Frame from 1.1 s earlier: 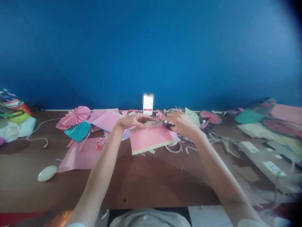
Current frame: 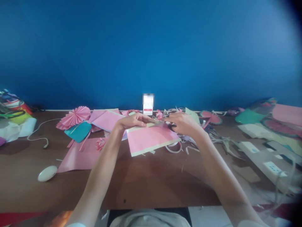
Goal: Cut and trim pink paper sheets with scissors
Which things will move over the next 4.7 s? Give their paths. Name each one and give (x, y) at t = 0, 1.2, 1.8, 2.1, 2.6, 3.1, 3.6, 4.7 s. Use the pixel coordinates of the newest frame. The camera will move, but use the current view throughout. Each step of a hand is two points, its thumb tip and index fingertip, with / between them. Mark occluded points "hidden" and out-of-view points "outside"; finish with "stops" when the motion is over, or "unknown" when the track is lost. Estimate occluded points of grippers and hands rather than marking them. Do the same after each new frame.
pink paper sheet with pale green edges: (152, 139) (149, 135) (149, 136) (148, 136) (150, 136) (151, 135) (151, 135) (148, 133)
left hand: (147, 127)/(156, 121) (145, 124)/(155, 121) (145, 124)/(155, 122) (144, 125)/(155, 122) (145, 124)/(156, 123) (146, 123)/(156, 121) (144, 122)/(152, 120) (145, 120)/(152, 120)

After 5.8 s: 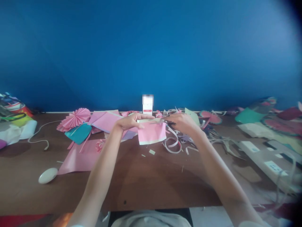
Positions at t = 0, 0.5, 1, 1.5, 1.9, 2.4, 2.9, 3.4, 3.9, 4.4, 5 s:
pink paper sheet with pale green edges: (152, 132) (152, 132) (151, 132) (153, 132) (154, 131) (155, 130) (156, 130) (159, 133) (157, 133) (156, 129) (158, 128)
left hand: (145, 129)/(155, 118) (146, 130)/(156, 119) (146, 129)/(156, 119) (149, 130)/(158, 120) (148, 128)/(157, 119) (150, 126)/(157, 117) (151, 126)/(157, 117) (150, 119)/(152, 113) (147, 116)/(148, 114) (150, 119)/(151, 113) (152, 120)/(154, 112)

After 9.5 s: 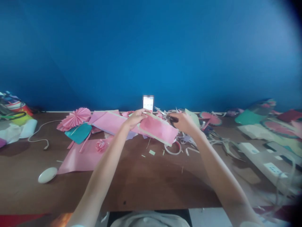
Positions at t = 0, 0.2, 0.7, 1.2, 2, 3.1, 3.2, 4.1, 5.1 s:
pink paper sheet with pale green edges: (158, 129) (158, 129) (161, 134) (155, 140) stops
black-handled scissors: (167, 116) (167, 115) (166, 115) (163, 118) (163, 118) (164, 120) (164, 120) (166, 123) (166, 120)
left hand: (149, 117)/(152, 113) (148, 117)/(150, 114) (150, 126)/(153, 119) (154, 113)/(154, 117) (144, 112)/(143, 116) (152, 116)/(151, 122) (152, 117)/(151, 122) (151, 125)/(149, 127) (144, 117)/(144, 120)
right hand: (173, 120)/(167, 117) (173, 119)/(168, 115) (165, 123)/(164, 117) (162, 126)/(159, 120) (166, 124)/(162, 117) (170, 122)/(164, 113) (170, 122)/(164, 113) (172, 123)/(163, 118) (174, 122)/(166, 116)

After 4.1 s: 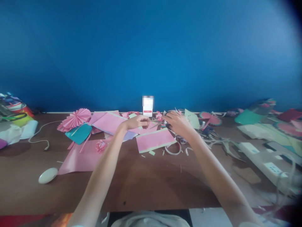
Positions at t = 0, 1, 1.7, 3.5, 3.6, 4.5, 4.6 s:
pink paper sheet with pale green edges: (155, 141) (155, 141) (154, 141) hidden hidden (162, 122) (163, 123)
black-handled scissors: (165, 123) (165, 120) (167, 127) hidden hidden (180, 108) (180, 108)
left hand: (151, 125)/(148, 127) (143, 118)/(143, 120) (142, 116)/(144, 116) (137, 117)/(140, 116) (137, 117)/(139, 116) (140, 110)/(140, 115) (141, 113)/(142, 114)
right hand: (171, 123)/(162, 118) (173, 122)/(166, 116) (171, 132)/(169, 129) unknown

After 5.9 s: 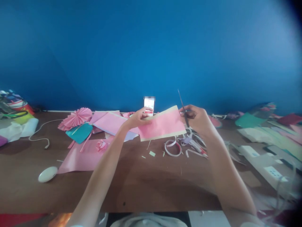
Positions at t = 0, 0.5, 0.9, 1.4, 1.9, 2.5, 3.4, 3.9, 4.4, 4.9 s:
pink paper sheet with pale green edges: (162, 125) (159, 130) (154, 132) (155, 136) (156, 138) (154, 134) (156, 134) (151, 136) (152, 135) (154, 135)
black-handled scissors: (184, 108) (177, 108) (169, 123) (168, 123) (167, 123) (168, 121) (167, 122) stops
left hand: (152, 122)/(153, 112) (153, 127)/(158, 120) (153, 128)/(158, 116) (151, 131)/(159, 122) (151, 131)/(159, 120) (151, 126)/(155, 119) (151, 125)/(155, 118) (149, 128)/(155, 122) stops
right hand: (179, 118)/(180, 112) (182, 117)/(178, 111) (179, 124)/(166, 120) (179, 124)/(167, 120) (177, 124)/(166, 119) (178, 124)/(167, 119) (176, 124)/(166, 119) (175, 125)/(165, 121) stops

